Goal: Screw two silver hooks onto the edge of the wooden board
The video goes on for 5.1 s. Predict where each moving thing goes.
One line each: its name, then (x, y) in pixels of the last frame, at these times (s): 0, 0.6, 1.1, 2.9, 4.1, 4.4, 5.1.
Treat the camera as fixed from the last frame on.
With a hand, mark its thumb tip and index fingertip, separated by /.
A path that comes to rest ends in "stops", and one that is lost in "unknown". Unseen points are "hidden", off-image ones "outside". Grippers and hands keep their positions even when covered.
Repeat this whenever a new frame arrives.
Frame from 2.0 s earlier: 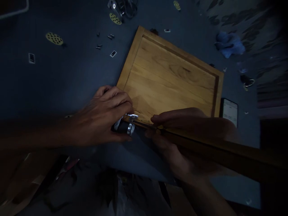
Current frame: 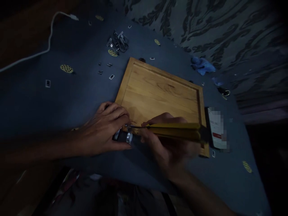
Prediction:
yellow and black screwdriver: (173, 131) (174, 123) (207, 130) (192, 114) (154, 112) (156, 124) (171, 123)
left hand: (131, 142)/(130, 126) (130, 143)/(130, 126) (125, 147)/(128, 119) (119, 139)/(122, 123) (117, 138)/(119, 125) stops
right hand: (137, 126)/(145, 130) (147, 126)/(147, 134) (179, 121)/(172, 120) (173, 114)/(155, 114) (127, 121)/(125, 105) (126, 126)/(125, 118) (134, 127)/(142, 120)

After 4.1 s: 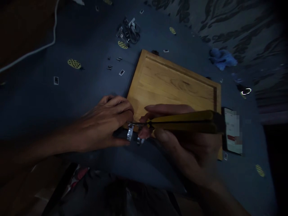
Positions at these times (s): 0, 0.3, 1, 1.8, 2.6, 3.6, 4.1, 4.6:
yellow and black screwdriver: (184, 122) (182, 134) (202, 135) (190, 150) (227, 138) (190, 133) (186, 143) (192, 146)
right hand: (147, 128)/(145, 111) (142, 131)/(145, 125) (152, 134)/(164, 128) (144, 138)/(139, 133) (160, 130)/(170, 120) (146, 132)/(148, 123) (143, 135)/(143, 127) unknown

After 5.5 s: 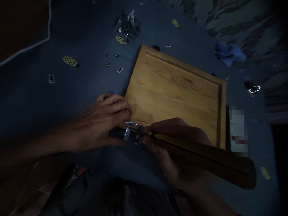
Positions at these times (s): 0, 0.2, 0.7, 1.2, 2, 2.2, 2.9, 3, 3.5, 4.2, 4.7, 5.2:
yellow and black screwdriver: (200, 155) (197, 163) (193, 166) hidden (215, 137) (212, 136) (211, 141) (211, 142) (210, 139) (193, 147) (194, 131) (263, 153)
left hand: (125, 138)/(129, 123) (127, 137)/(129, 124) (127, 138)/(130, 124) (126, 139)/(129, 123) (137, 144)/(137, 126) (136, 143)/(136, 127) (134, 141)/(137, 127) (135, 141)/(136, 127) (136, 142)/(137, 127) (137, 141)/(136, 128) (137, 143)/(138, 126) (136, 143)/(138, 126)
right hand: (144, 136)/(146, 131) (139, 142)/(140, 136) (131, 144)/(133, 139) (167, 133)/(167, 128) (169, 130)/(162, 134) (163, 131)/(162, 133) (158, 134)/(163, 134) (157, 134)/(164, 132) (156, 134)/(159, 135) (150, 137)/(156, 137) (154, 133)/(154, 140) (169, 136)/(171, 137)

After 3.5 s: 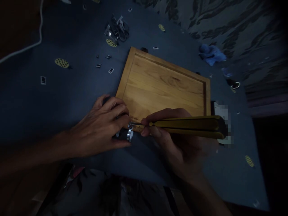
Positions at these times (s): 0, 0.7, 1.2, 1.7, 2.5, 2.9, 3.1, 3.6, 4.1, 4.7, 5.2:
yellow and black screwdriver: (184, 125) (173, 134) (174, 120) (220, 131) (181, 143) (192, 142) (192, 141) (190, 143) (187, 141) (183, 136) (205, 141)
right hand: (142, 126)/(145, 127) (138, 130)/(140, 127) (140, 126)/(141, 132) (152, 126)/(154, 127) (136, 135)/(140, 131) (146, 134)/(151, 130) (147, 134)/(151, 130) (142, 136)/(144, 131) (137, 134)/(143, 132) (140, 134)/(141, 127) (151, 128)/(154, 130)

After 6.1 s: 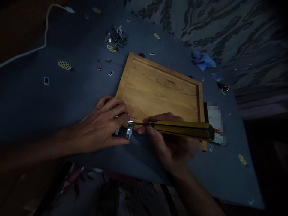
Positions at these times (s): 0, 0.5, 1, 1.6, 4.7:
yellow and black screwdriver: (178, 128) (169, 120) (196, 134) (181, 137) (137, 96)
left hand: (129, 138)/(129, 122) (129, 138)/(128, 123) (130, 140)/(129, 123) (130, 138)/(129, 123) (135, 112)/(162, 101)
right hand: (143, 126)/(145, 129) (142, 124)/(140, 131) (152, 130)/(153, 126) (141, 133)/(142, 128) (125, 139)/(130, 121)

